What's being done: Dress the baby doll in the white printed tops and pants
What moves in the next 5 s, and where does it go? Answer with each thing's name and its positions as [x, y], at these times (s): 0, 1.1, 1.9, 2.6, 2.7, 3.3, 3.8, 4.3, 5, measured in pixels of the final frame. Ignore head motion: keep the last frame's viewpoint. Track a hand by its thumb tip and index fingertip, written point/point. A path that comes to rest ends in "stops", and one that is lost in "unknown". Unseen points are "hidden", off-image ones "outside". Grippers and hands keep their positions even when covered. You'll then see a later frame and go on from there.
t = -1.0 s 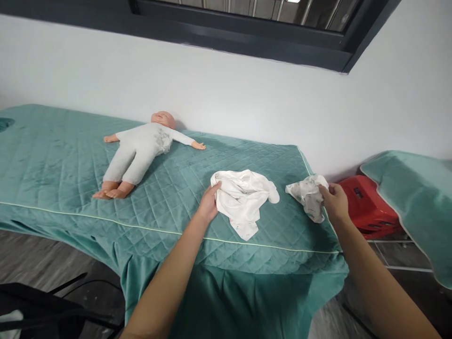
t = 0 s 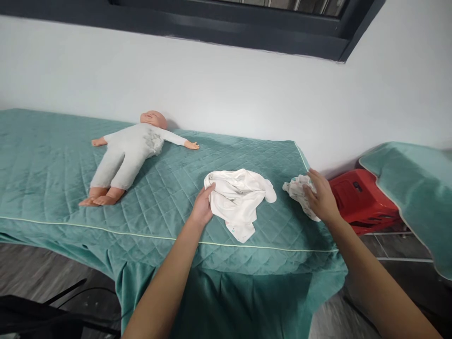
white printed baby top: [238, 197] [231, 150] [226, 190] [227, 174] stops
left hand: [218, 184]/[221, 181] [172, 128]/[179, 121] [219, 172]/[217, 167] [217, 156]/[211, 152] [216, 155]/[210, 151] [216, 154]/[211, 154] [221, 162]/[212, 157] [222, 166]/[214, 159] [223, 166]/[217, 157]
right hand: [302, 187]/[302, 175] [281, 142]/[265, 136] [230, 176]/[237, 168] [234, 159]/[239, 149] [234, 159]/[238, 148] [233, 159]/[239, 152] [231, 162]/[239, 155] [230, 167]/[239, 159] [230, 171]/[239, 162]

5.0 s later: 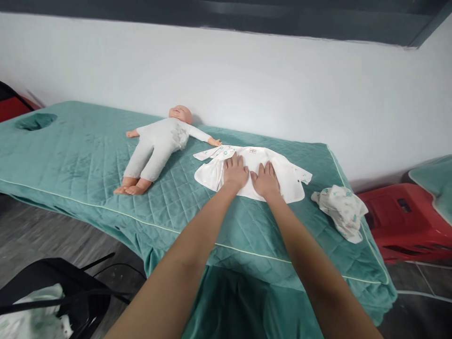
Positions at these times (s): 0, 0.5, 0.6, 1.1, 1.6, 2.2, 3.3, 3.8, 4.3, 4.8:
left hand: [246, 167]/[240, 156] [243, 159]/[238, 149] [243, 158]/[238, 149] [244, 158]/[240, 150] [244, 158]/[240, 150] [242, 158]/[239, 151] [200, 166]/[202, 155] [194, 145]/[195, 146] [196, 149]/[196, 146] [218, 170]/[218, 172]
right hand: [253, 173]/[262, 164] [253, 174]/[261, 165] [252, 175]/[260, 165] [249, 161]/[257, 154] [250, 160]/[261, 154] [245, 165]/[244, 156] [239, 172]/[242, 158] [229, 150]/[231, 146] [236, 147]/[238, 145] [240, 151]/[239, 145]

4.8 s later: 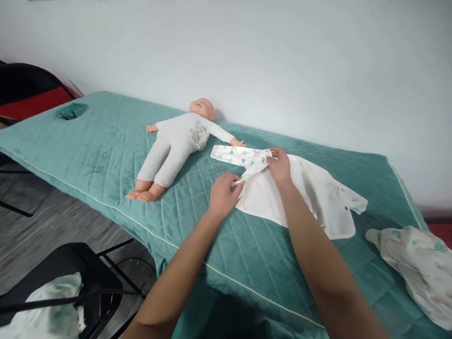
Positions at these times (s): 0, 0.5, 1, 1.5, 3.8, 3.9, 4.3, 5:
baby doll: [181, 137] [181, 137] [181, 137] [181, 137] [214, 131] [250, 142] [292, 182] [292, 186]
white printed baby top: [286, 192] [291, 191] [285, 192] [286, 191] [262, 186] [262, 186] [262, 186] [252, 188]
left hand: [243, 182]/[241, 183] [270, 203]/[269, 203] [229, 184]/[225, 177] [242, 186]/[242, 175] [192, 131]/[207, 143] [227, 145]/[238, 153] [279, 184]/[278, 189] [248, 164]/[247, 165]
right hand: [269, 158]/[269, 150] [275, 163]/[276, 157] [266, 156]/[262, 154] [258, 170]/[254, 156] unknown

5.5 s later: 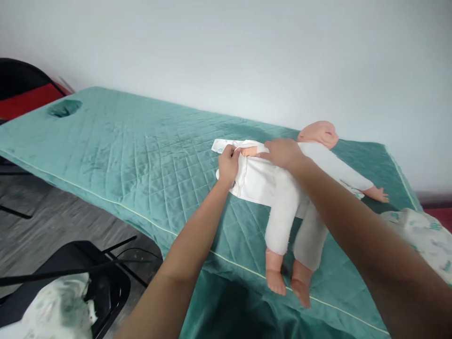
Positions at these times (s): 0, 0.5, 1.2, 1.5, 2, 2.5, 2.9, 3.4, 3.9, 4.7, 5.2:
baby doll: [305, 179] [305, 175] [289, 169] [288, 169] [288, 169] [279, 165] [270, 161] [271, 162] [268, 161] [274, 164] [279, 168]
white printed baby top: [256, 177] [258, 174] [263, 161] [271, 167] [269, 166] [263, 155] [307, 195] [300, 194] [314, 182] [310, 186] [273, 163]
crumpled white-green garment: [56, 309] [56, 309] [56, 309] [56, 309] [56, 309] [56, 309] [56, 309] [56, 309] [56, 309] [56, 309] outside
left hand: [238, 149]/[238, 154] [241, 152]/[236, 151] [289, 149]/[289, 149] [272, 201]/[274, 198] [281, 154]/[284, 152] [333, 164]/[342, 160] [328, 158]/[336, 158] [324, 157]/[335, 153] [319, 164]/[322, 164] [315, 159]/[315, 156] [100, 284]/[77, 288]
right hand: [259, 154]/[269, 152] [322, 145]/[324, 139] unknown

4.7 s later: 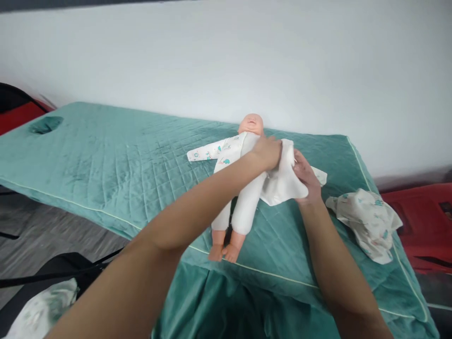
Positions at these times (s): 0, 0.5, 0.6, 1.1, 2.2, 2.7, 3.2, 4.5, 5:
white printed baby top: [277, 179] [243, 161] stops
crumpled white-green garment: [44, 311] outside outside [53, 322] [64, 302] [69, 294] hidden [76, 259] [76, 259]
left hand: [275, 155]/[277, 152] [83, 291]/[60, 297] [64, 317]/[27, 335] [102, 290]/[91, 289] unknown
right hand: [292, 168]/[288, 151] [273, 180]/[269, 166] [273, 178]/[266, 167] [274, 180]/[268, 167] [278, 195]/[275, 186] [279, 195]/[277, 187] [277, 197]/[275, 188] [254, 134]/[253, 140] [265, 200]/[270, 186]

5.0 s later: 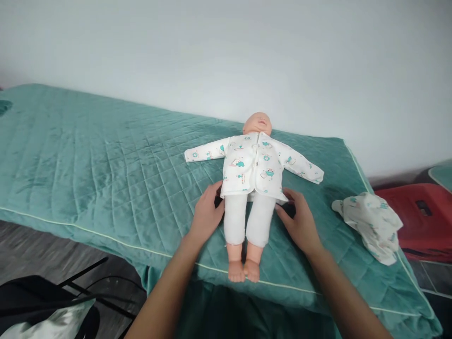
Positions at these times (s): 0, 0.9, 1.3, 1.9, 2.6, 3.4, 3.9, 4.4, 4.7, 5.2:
white printed baby top: [253, 165] [254, 165] [260, 162] [259, 162] [255, 160] [260, 158] [291, 167] [296, 173] [297, 178] [297, 178]
left hand: [225, 199]/[226, 183] [233, 149]/[246, 152] [239, 148]/[247, 148] [190, 142]/[195, 139] [206, 152]/[192, 142] [243, 182]/[242, 175] [214, 170]/[218, 170] [208, 171]/[209, 187] [210, 187]/[207, 204] [257, 214]/[250, 228]
right hand: [277, 205]/[281, 190] [284, 160]/[278, 159] [292, 151]/[285, 151] [329, 163]/[337, 159] [272, 194]/[281, 171] [279, 194]/[275, 186] [321, 184]/[317, 193] [330, 191]/[328, 200] [345, 235]/[356, 225] [370, 223]/[378, 221]

